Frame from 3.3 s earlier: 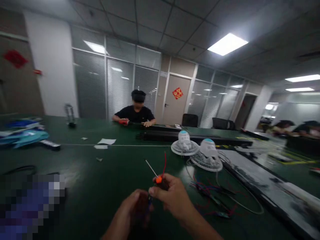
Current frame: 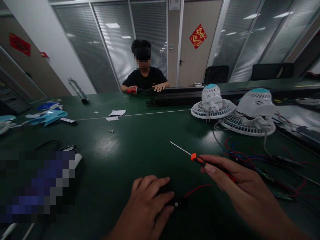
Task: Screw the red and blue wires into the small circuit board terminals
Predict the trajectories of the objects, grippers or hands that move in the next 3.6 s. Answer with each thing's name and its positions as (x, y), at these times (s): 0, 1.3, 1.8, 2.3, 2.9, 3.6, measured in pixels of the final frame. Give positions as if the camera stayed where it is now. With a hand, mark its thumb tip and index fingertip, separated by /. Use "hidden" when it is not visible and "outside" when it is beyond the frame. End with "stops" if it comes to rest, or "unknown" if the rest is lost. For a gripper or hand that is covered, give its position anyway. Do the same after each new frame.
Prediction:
orange and black screwdriver: (199, 161) hidden (188, 167) (177, 168) (161, 170) (169, 173)
small green circuit board with red and blue wires: (177, 203) (174, 190) (172, 191) (169, 191) (173, 192) (177, 199)
left hand: (135, 206)/(143, 195) (135, 197)/(140, 193) (136, 201)/(144, 199) (136, 200)/(143, 199) (137, 199)/(142, 200) (134, 199)/(141, 198)

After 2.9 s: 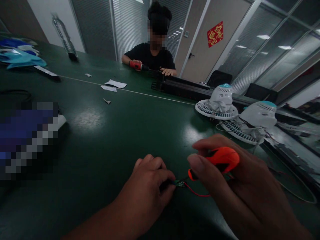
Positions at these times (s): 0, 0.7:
orange and black screwdriver: (215, 160) (223, 165)
small green circuit board with red and blue wires: (179, 183) (182, 190)
right hand: (160, 157)/(162, 156) (155, 150)/(179, 165)

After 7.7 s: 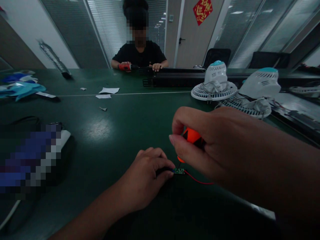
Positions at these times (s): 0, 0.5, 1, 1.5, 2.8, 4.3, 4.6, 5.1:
right hand: (138, 139)/(147, 143) (136, 140)/(153, 143) (139, 134)/(145, 139) (140, 137)/(148, 142) (137, 139)/(140, 139) (136, 139)/(146, 144) (124, 136)/(155, 150) (140, 134)/(139, 137)

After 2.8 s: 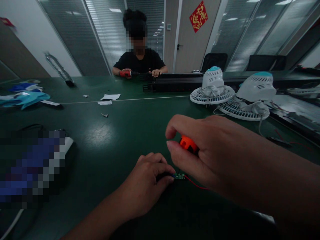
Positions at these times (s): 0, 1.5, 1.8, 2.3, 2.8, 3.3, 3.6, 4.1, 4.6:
orange and black screwdriver: (187, 144) (188, 143) (188, 143) (190, 141) (190, 142) (192, 147) (195, 146) stops
right hand: (135, 146)/(139, 145) (135, 145)/(144, 150) (122, 144)/(152, 156) (139, 140)/(138, 142) (139, 142)/(138, 140) (122, 147)/(152, 157) (132, 141)/(147, 153) (140, 144)/(146, 152) (143, 147)/(149, 155)

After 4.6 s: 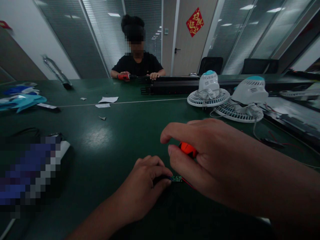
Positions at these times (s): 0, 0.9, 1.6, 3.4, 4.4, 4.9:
orange and black screwdriver: (187, 149) (182, 145) (183, 145) (178, 142) (182, 147) (185, 149)
right hand: (138, 151)/(144, 158) (124, 142)/(137, 148) (133, 147)/(137, 149) (124, 144)/(125, 136) (134, 147)/(130, 139) (137, 151)/(145, 156)

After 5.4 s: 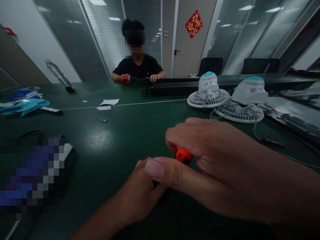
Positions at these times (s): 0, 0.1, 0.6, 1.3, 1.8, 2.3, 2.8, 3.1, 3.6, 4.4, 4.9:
orange and black screwdriver: (183, 155) (184, 154) (185, 152) (186, 150) (186, 151) (183, 153) (185, 150) (185, 150) (186, 153) (188, 154) (188, 150)
right hand: (119, 162)/(153, 165) (118, 157)/(152, 165) (134, 152)/(144, 156) (139, 154)/(141, 147) (139, 156)/(152, 157) (128, 154)/(151, 161) (134, 154)/(140, 151) (136, 150)/(138, 146) (138, 158)/(145, 157) (123, 157)/(150, 165) (138, 147)/(138, 147)

